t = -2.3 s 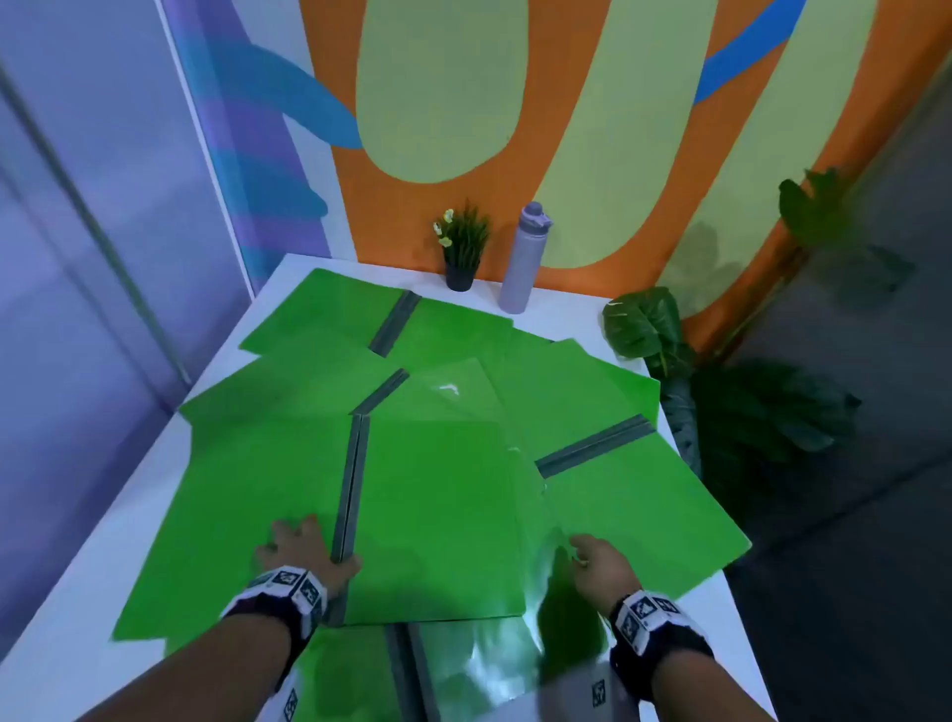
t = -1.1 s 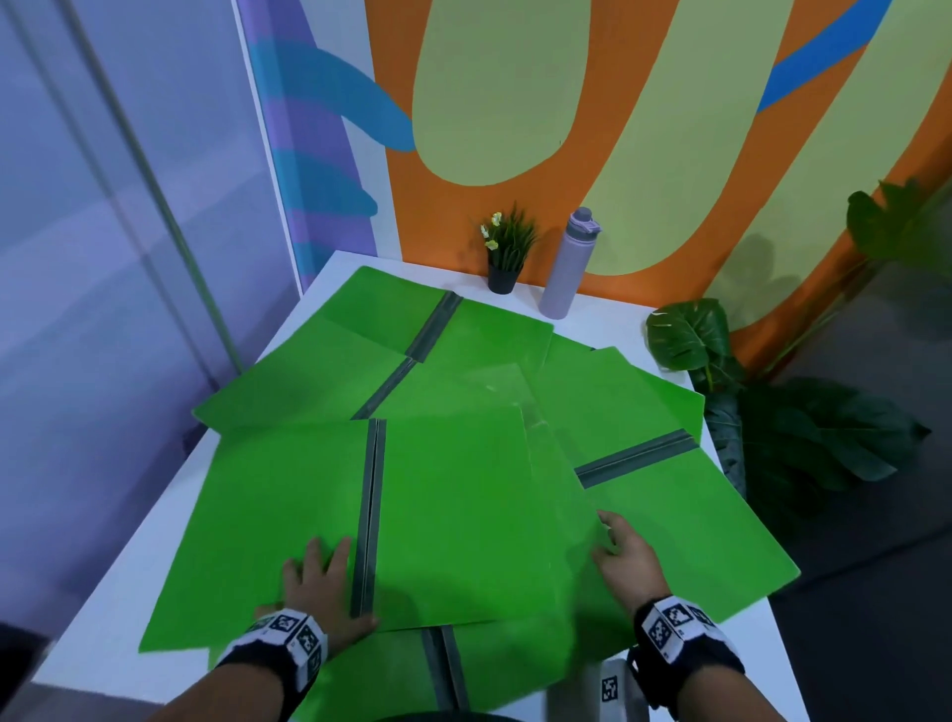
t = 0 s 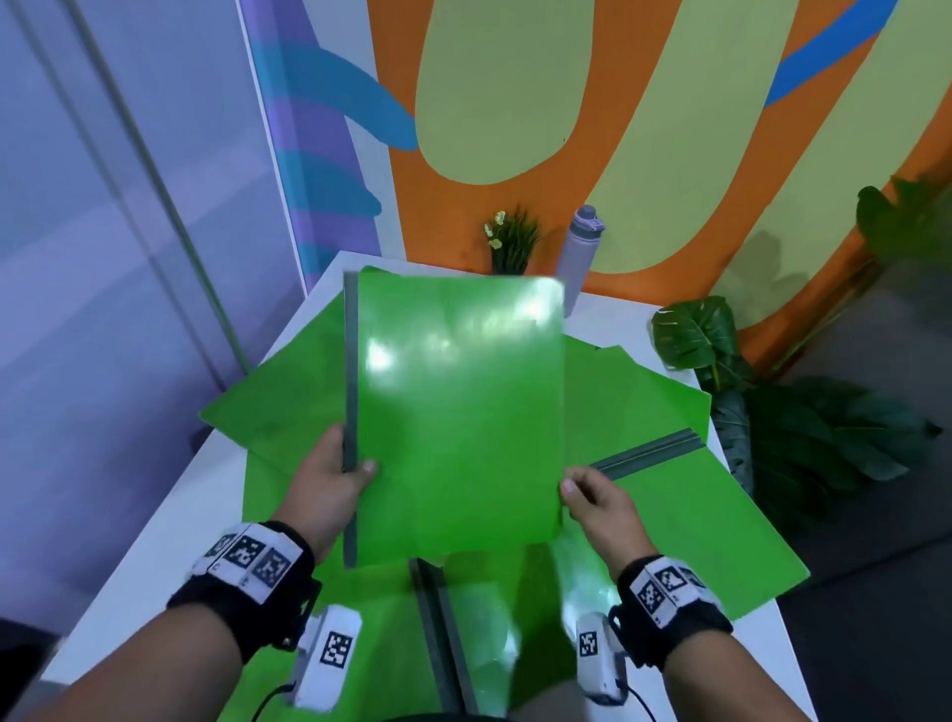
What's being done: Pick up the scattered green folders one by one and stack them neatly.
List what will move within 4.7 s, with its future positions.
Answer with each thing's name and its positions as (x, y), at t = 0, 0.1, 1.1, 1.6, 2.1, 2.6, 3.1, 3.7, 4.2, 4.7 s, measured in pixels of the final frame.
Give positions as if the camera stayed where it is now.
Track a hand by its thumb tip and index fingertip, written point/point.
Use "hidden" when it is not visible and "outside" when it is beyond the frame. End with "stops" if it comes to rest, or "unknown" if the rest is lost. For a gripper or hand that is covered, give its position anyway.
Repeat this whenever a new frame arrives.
green folder with grey spine: (454, 417) (433, 458) (502, 565) (524, 583) (474, 607) (485, 557) (495, 459) (411, 559) (397, 572) (361, 444)
green folder with grey spine: (290, 402) (290, 402) (366, 417) (373, 435) (369, 441) (367, 390) (410, 408) hidden hidden hidden
green folder with grey spine: (439, 625) (439, 625) (439, 625) (439, 625) (439, 625) (439, 625) (439, 625) (439, 625) (534, 594) (534, 478)
left hand: (374, 464)/(367, 439) (358, 498)/(346, 465) (366, 489)/(348, 463) (354, 513)/(327, 482) (344, 494)/(323, 481) (329, 424)/(329, 426) (366, 463)/(390, 442) (331, 550)/(323, 530) (310, 575)/(301, 569) (276, 441)/(282, 456)
right hand: (559, 480)/(555, 483) (573, 521)/(566, 517) (576, 566)/(598, 533) (600, 577)/(617, 541) (540, 584)/(553, 550) (557, 536)/(577, 504) (578, 462)/(596, 463) (583, 560)/(582, 541) (594, 588)/(609, 569) (617, 485)/(618, 457)

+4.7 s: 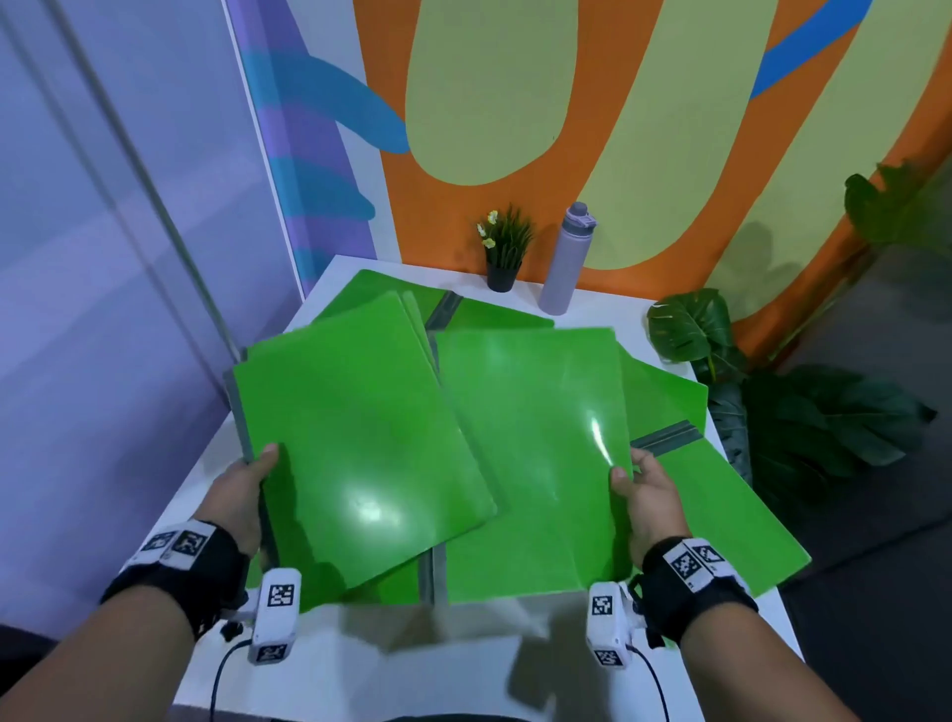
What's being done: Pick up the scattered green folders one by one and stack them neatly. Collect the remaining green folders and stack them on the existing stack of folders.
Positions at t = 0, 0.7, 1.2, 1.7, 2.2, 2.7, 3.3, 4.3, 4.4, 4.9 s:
green folder with grey spine: (360, 444) (442, 409) (510, 464) (535, 515) (538, 526) (543, 508) (501, 480) (376, 473) (375, 473) (400, 486)
green folder with grey spine: hidden (456, 285) (513, 335) hidden hidden hidden hidden hidden hidden hidden
green folder with grey spine: (521, 462) (484, 255) (521, 311) hidden hidden hidden hidden hidden hidden hidden
green folder with grey spine: (390, 587) (390, 587) (390, 587) (367, 525) (379, 526) (410, 437) (415, 433) hidden hidden hidden
green folder with grey spine: (443, 310) (443, 310) (443, 310) (443, 310) (443, 310) (443, 310) (443, 310) (443, 310) (443, 310) (294, 408)
green folder with grey spine: (662, 442) (662, 442) (662, 442) (662, 442) (662, 442) (662, 442) (662, 442) (630, 438) (628, 446) (632, 528)
green folder with grey spine: (684, 396) (684, 396) (684, 396) (684, 396) (684, 396) (684, 396) (684, 396) (684, 396) (684, 396) (640, 436)
left hand: (276, 443)/(282, 457) (351, 404)/(334, 400) (418, 458)/(409, 448) (367, 554)/(323, 537) (379, 561)/(342, 561) (384, 465)/(381, 476) (409, 459)/(421, 465) (304, 502)/(290, 476) (305, 501)/(290, 476) (322, 504)/(307, 477)
right hand: (613, 476)/(614, 449) (564, 422)/(564, 402) (577, 459)/(606, 423) (606, 500)/(631, 466) (609, 516)/(635, 484) (616, 509)/(639, 487) (574, 486)/(595, 452) (529, 451)/(510, 421) (526, 468)/(504, 436) (521, 599)/(494, 565)

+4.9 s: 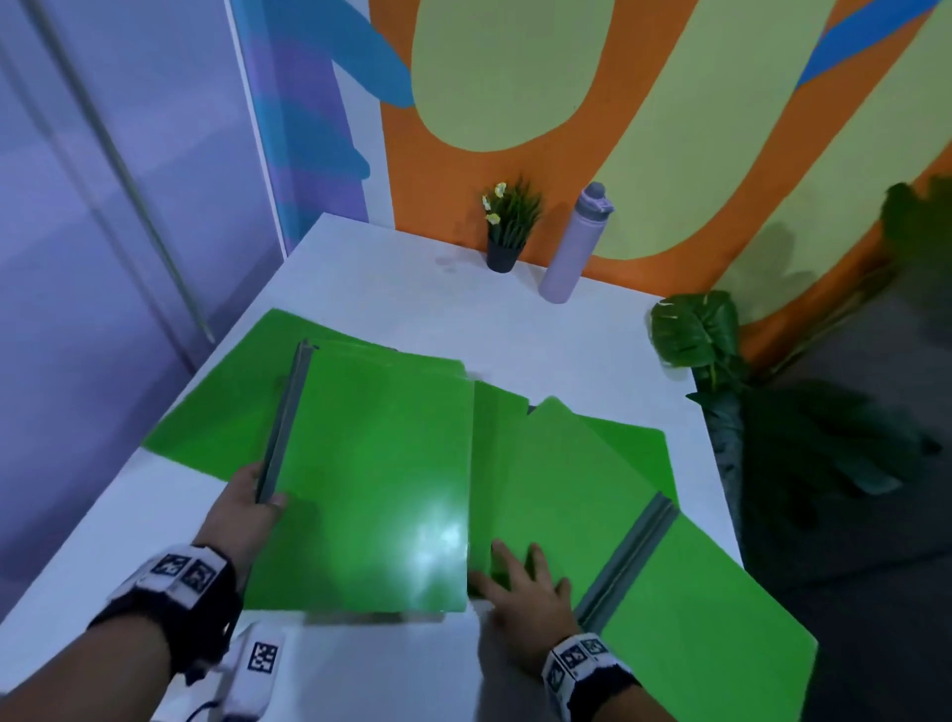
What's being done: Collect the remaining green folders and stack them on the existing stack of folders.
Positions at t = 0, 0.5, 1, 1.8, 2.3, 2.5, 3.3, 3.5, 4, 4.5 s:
green folder with grey spine: (372, 484) (461, 502) (511, 555) (513, 541) (501, 461) (480, 485) (393, 495) (379, 476) (389, 501) (389, 500)
green folder with grey spine: (253, 395) (344, 444) (346, 449) (316, 460) (384, 422) hidden hidden hidden hidden hidden
green folder with grey spine: (625, 563) (673, 598) (673, 598) (673, 598) (673, 598) (673, 598) (655, 580) (668, 531) (651, 504) (657, 481)
green folder with grey spine: (637, 450) (639, 472) stops
left hand: (282, 500)/(269, 467) (376, 511)/(373, 479) (332, 516)/(302, 495) (284, 485)/(283, 483) (327, 472)/(357, 440) (366, 469)/(391, 476) (324, 524)/(309, 519) (310, 513)/(295, 508) (320, 532)/(303, 518) (318, 530)/(298, 522)
right hand: (493, 615)/(468, 575) (555, 529)/(568, 506) (593, 579)/(611, 548) (605, 557)/(622, 530) (582, 517)/(597, 501) (560, 530)/(581, 500) (600, 668)/(555, 577) (637, 613)/(604, 562) (603, 565)/(634, 540) (619, 542)/(617, 545)

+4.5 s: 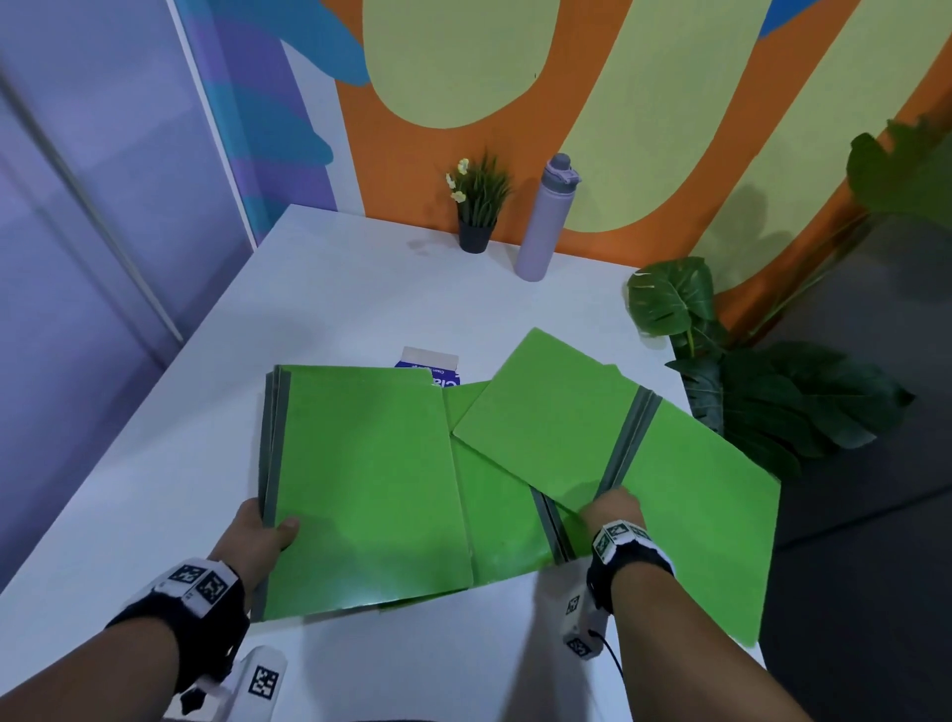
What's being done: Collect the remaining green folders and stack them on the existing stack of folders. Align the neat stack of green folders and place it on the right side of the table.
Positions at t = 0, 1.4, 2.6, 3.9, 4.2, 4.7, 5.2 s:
green folder with grey spine: (626, 447) (400, 471) (493, 496) (494, 519) (488, 552) hidden hidden
green folder with grey spine: (521, 514) (521, 514) (322, 496) (338, 406) (404, 368) (483, 523) (468, 549)
left hand: (295, 519)/(275, 513) (327, 493)/(329, 482) (206, 566)/(177, 507) (240, 396)/(234, 392) (254, 391)/(264, 349) (370, 519)/(377, 499) (386, 549)/(383, 540)
right hand: (598, 511)/(597, 514) (491, 471)/(523, 444) (578, 518)/(583, 496) (591, 551)/(589, 518) (564, 533)/(548, 522) (579, 519)/(577, 525) (552, 540)/(556, 539)

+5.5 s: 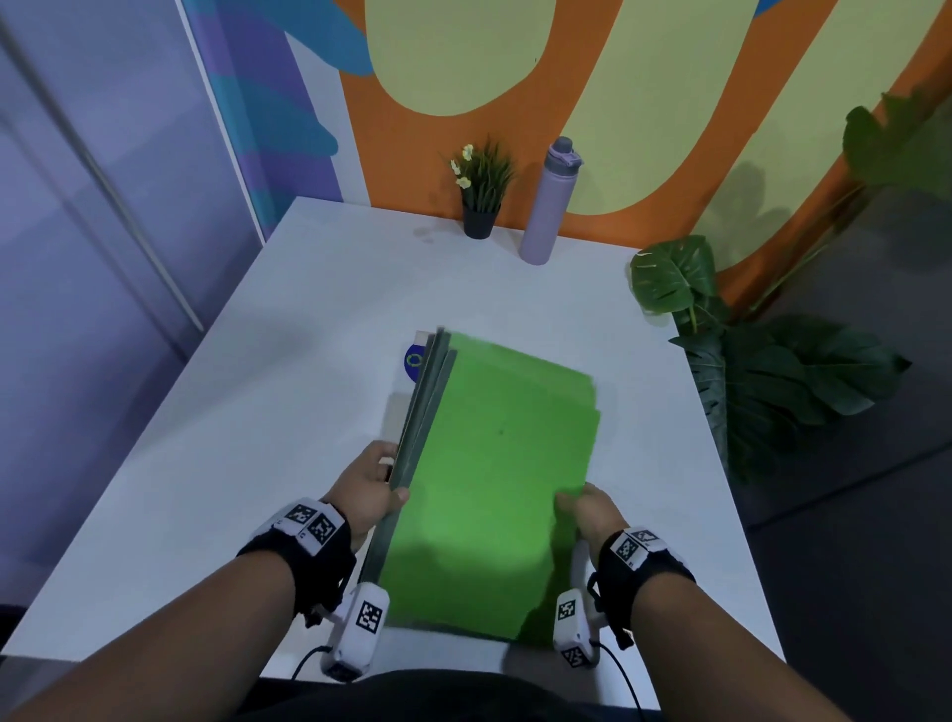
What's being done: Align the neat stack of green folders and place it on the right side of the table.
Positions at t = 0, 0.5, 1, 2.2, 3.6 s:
green folder with grey spine: (488, 494) (454, 417) (456, 419) (465, 396) (582, 350)
left hand: (400, 497)/(404, 461) (366, 464)/(370, 395) (404, 408)/(365, 349) (391, 424)/(374, 393) (335, 498)/(288, 450)
right hand: (555, 502)/(557, 496) (532, 437)/(539, 390) (558, 395)/(577, 338) (553, 409)/(558, 408) (583, 384)/(577, 390)

